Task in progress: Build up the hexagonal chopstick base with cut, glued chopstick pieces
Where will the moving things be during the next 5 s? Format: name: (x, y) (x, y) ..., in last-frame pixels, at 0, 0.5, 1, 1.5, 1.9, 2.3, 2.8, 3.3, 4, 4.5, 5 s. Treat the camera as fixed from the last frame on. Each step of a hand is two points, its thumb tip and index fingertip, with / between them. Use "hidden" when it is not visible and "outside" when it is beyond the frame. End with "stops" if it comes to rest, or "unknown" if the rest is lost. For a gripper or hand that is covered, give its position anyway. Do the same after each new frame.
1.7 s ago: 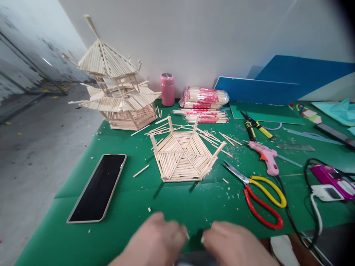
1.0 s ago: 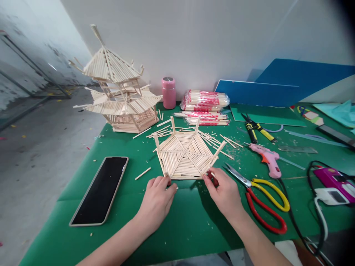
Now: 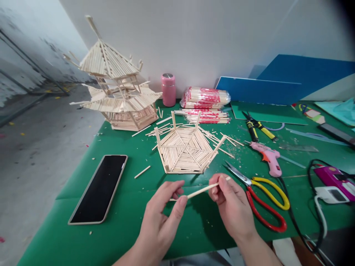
cut chopstick piece: (206, 188) (195, 192) (193, 200) (222, 174) (217, 171) (218, 166) hidden hidden (184, 159) (183, 167) (183, 171)
left hand: (185, 197)/(188, 188) (191, 194)/(192, 191) (193, 204)/(197, 197) (162, 176)/(157, 159) (163, 173)/(166, 161) (164, 175)/(168, 165) (161, 180)/(167, 168) (153, 175)/(157, 165) (164, 182)/(168, 172) (167, 179)/(169, 172) (166, 177)/(167, 169)
right hand: (220, 178)/(211, 184) (212, 192)/(204, 191) (202, 204)/(197, 200) (221, 174)/(216, 173) (217, 171)/(212, 172) (216, 167)/(212, 172) unknown

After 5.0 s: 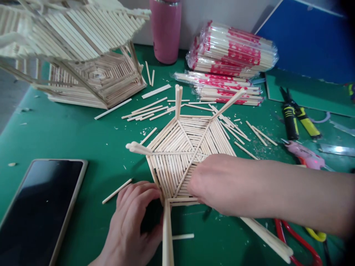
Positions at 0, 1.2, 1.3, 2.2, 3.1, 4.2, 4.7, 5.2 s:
left hand: (160, 206)/(162, 198) (162, 207)/(169, 201) (162, 206)/(170, 200) (164, 207)/(172, 201) (165, 207)/(171, 200) (161, 207)/(168, 197) (160, 208)/(168, 202) (159, 207)/(168, 201)
right hand: (207, 197)/(208, 205) (206, 195)/(209, 205) (206, 196)/(209, 206) (201, 196)/(204, 204) (200, 198)/(205, 201) (198, 197)/(203, 201) stops

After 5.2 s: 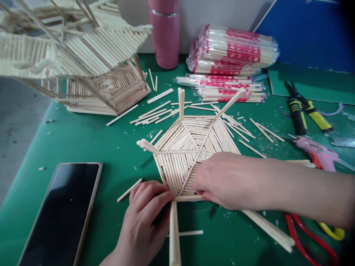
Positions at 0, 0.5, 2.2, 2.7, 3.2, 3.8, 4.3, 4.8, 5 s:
hexagonal chopstick base: (199, 151) (200, 151) (211, 172) stops
cut chopstick piece: (198, 198) (198, 197) outside outside outside hidden outside outside outside
red and yellow scissors: (300, 224) (300, 224) (300, 224) (284, 195) (342, 259) outside outside outside outside
right hand: (206, 194)/(209, 198) (205, 197)/(209, 199) outside (313, 215)/(305, 201) outside/(338, 260) outside outside outside outside

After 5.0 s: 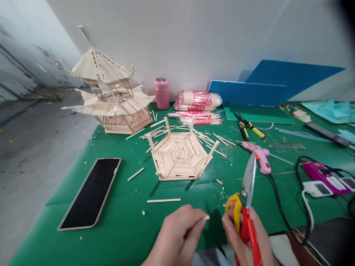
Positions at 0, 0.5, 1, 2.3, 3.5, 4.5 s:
cut chopstick piece: (204, 219) (188, 200) (190, 199) (191, 209) (191, 207) (191, 203)
red and yellow scissors: (245, 208) (227, 218) (219, 218) (216, 225) (216, 227) (217, 224)
left hand: (205, 219)/(209, 228) (191, 199)/(193, 213) (191, 201)/(194, 215) (188, 216)/(197, 222) (189, 214)/(191, 227) (187, 210)/(194, 217)
right hand: (222, 218)/(227, 206) (234, 247)/(231, 206) (230, 251)/(224, 207) (222, 258)/(213, 219) (220, 263)/(217, 217) (218, 250)/(213, 222)

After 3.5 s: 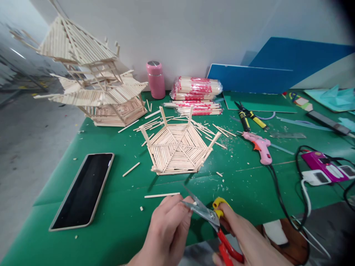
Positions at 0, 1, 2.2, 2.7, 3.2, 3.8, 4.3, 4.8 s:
cut chopstick piece: (190, 205) (190, 200) (194, 211) (194, 210) (195, 211) (197, 210) (193, 199) (193, 202)
red and yellow scissors: (217, 223) (219, 221) (222, 226) (220, 225) (219, 228) (220, 226) (253, 203) (247, 173)
left hand: (188, 213)/(191, 227) (187, 209)/(194, 216) (192, 216)/(205, 224) (191, 214)/(200, 229) (191, 219)/(195, 233) (194, 220)/(202, 222) (197, 196)/(203, 205) (196, 200)/(198, 206)
right hand: (220, 255)/(217, 209) (219, 244)/(213, 215) (223, 245)/(217, 218) (217, 251)/(217, 205) (217, 252)/(211, 212) (220, 249)/(212, 213) (236, 204)/(241, 201) (250, 189)/(251, 175)

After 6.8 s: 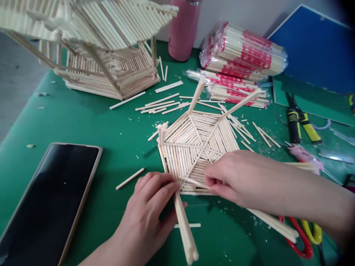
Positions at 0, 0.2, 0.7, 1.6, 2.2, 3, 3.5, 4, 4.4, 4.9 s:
cut chopstick piece: (200, 184) (199, 186) (198, 190) (201, 192) stops
left hand: (177, 200)/(184, 189) (175, 199)/(182, 189) (174, 196)/(179, 189) (173, 193)/(181, 187) (175, 193)/(182, 187) (174, 194)/(182, 186) (175, 191)/(184, 188) (178, 192)/(183, 189) (177, 192)/(184, 189) (174, 195)/(183, 188)
right hand: (215, 182)/(223, 191) (214, 185)/(219, 193) (214, 188)/(220, 196) (216, 188)/(221, 196) (217, 189)/(220, 196) (218, 188)/(220, 197) (220, 188)/(221, 197) (215, 193)/(219, 196) (212, 193)/(213, 196) (214, 191)/(217, 196)

